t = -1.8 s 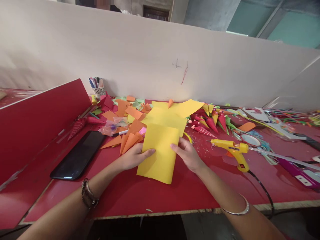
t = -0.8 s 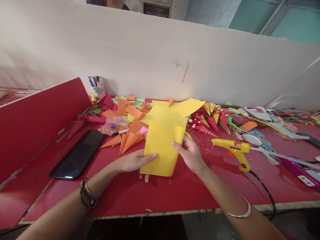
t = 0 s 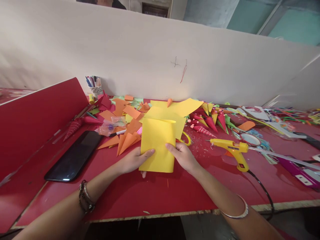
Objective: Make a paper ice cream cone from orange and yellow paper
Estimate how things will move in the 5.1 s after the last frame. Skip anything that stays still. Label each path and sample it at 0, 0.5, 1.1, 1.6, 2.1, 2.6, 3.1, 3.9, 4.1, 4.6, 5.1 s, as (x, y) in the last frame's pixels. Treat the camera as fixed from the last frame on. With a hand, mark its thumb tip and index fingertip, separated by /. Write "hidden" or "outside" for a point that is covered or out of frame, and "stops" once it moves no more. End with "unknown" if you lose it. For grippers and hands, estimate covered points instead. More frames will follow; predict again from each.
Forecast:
yellow folding paper sheet: (158, 145) (156, 143) (153, 150) (151, 147) (157, 147) (153, 172) (149, 177) (155, 179) (160, 186) (143, 177) (149, 177)
left hand: (157, 151)/(154, 162) (155, 148)/(153, 160) (152, 145)/(153, 144) (147, 138)/(147, 138) (139, 137)/(139, 134) (159, 148)/(158, 145) (151, 150)/(147, 155) (147, 158)/(134, 169) (152, 160)/(140, 171) (135, 159)/(123, 172) (149, 155)/(147, 159)
right hand: (167, 145)/(162, 153) (168, 145)/(160, 155) (167, 150)/(168, 162) (168, 147)/(170, 158) (171, 140)/(168, 145) (162, 153)/(162, 159) (162, 156)/(166, 164) (161, 155)/(159, 157) (158, 158)/(158, 162) (182, 147)/(182, 152) (157, 159)/(161, 164)

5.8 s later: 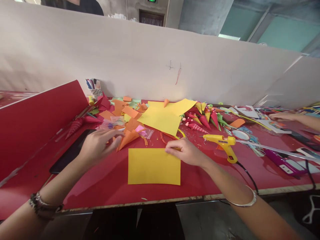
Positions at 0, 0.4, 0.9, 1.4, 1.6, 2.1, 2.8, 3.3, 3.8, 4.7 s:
yellow folding paper sheet: (154, 167) (149, 167) (138, 154) (152, 150) (149, 148) (148, 163) (149, 160) (159, 158) (151, 160) (153, 164)
right hand: (166, 150)/(169, 157) (153, 151)/(152, 154) (177, 141)/(176, 144) (165, 139)/(163, 141) (160, 146)/(164, 136) (144, 185)/(153, 160) (169, 141)/(171, 148) (166, 138)/(174, 148) (172, 135)/(183, 145) (170, 136)/(167, 142)

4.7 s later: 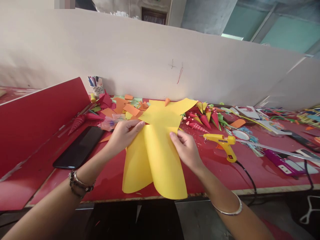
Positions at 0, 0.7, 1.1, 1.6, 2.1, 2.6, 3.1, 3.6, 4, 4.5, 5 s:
yellow folding paper sheet: (154, 160) (148, 151) (148, 156) (148, 151) (140, 142) (139, 148) (138, 154) (146, 155) (155, 159) (153, 161) (150, 159)
yellow paper half sheet: hidden hidden hidden (168, 143) (175, 137) (185, 133) (173, 120) (168, 127) stops
left hand: (143, 123)/(133, 133) (139, 128)/(130, 136) (135, 133)/(131, 139) (130, 130)/(131, 130) (136, 136)/(136, 136) unknown
right hand: (171, 133)/(168, 139) (177, 133)/(178, 141) (176, 135)/(181, 145) (172, 146)/(170, 148) (178, 139)/(176, 144) (188, 135)/(184, 137) (177, 121)/(177, 122) (169, 154)/(158, 141) (166, 169)/(161, 173) (159, 164)/(160, 167) (151, 154)/(154, 156)

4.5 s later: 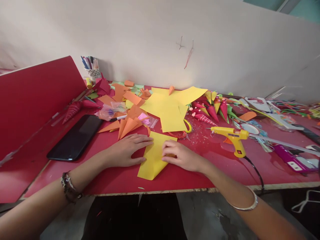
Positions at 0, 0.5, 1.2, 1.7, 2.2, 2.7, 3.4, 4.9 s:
yellow folding paper sheet: (156, 155) (153, 152) (153, 151) (153, 152) (151, 151) (153, 150) (158, 146) (162, 139)
right hand: (162, 158)/(163, 161) (154, 147)/(157, 149) (154, 144)/(156, 146) (154, 143)/(157, 146) (154, 144)/(157, 145) (155, 143)/(158, 146) (150, 184)/(143, 170) (168, 151)/(165, 149)

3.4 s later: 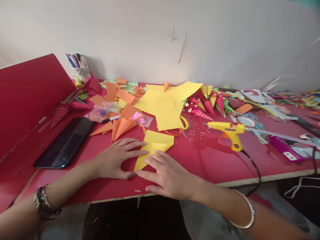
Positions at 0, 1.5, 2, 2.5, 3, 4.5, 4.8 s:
yellow folding paper sheet: (154, 147) (158, 138) (170, 158) (169, 153) (168, 152) (167, 154) (167, 155)
left hand: (132, 172)/(148, 154) (149, 163)/(157, 146) (155, 151)/(158, 153) (156, 170)/(165, 169) (160, 167)/(157, 170) (151, 167)/(167, 165) (149, 172)/(165, 168)
right hand: (147, 187)/(139, 172) (165, 151)/(161, 149) (180, 156)/(171, 154) (179, 168)/(172, 166) (176, 166)/(170, 166) (172, 162)/(175, 164) (172, 162)/(176, 164)

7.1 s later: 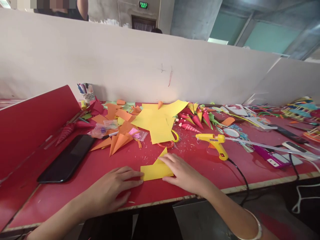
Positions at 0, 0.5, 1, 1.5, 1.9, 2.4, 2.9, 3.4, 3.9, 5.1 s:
yellow folding paper sheet: (158, 169) (155, 178) (160, 171) (159, 175) (162, 177) (159, 176) (159, 176) (157, 175) (152, 175) (153, 171)
narrow yellow paper strip: hidden hidden hidden hidden hidden hidden hidden (169, 171) (170, 168) (189, 164)
left hand: (128, 189)/(146, 184) (146, 173)/(157, 169) (143, 171)/(147, 172) (144, 170)/(149, 167) (145, 171)/(149, 166) (146, 173)/(151, 167) (146, 174)/(151, 171) (147, 180)/(158, 169) (150, 185)/(162, 170) (153, 188)/(168, 171)
right hand: (165, 176)/(158, 159) (163, 163)/(158, 168) (158, 153)/(156, 155) (157, 156)/(154, 153) (158, 160)/(155, 157) (159, 161)/(157, 161) (165, 165)/(160, 156) (166, 164)/(163, 157) (171, 169)/(166, 163) (190, 172)/(183, 165)

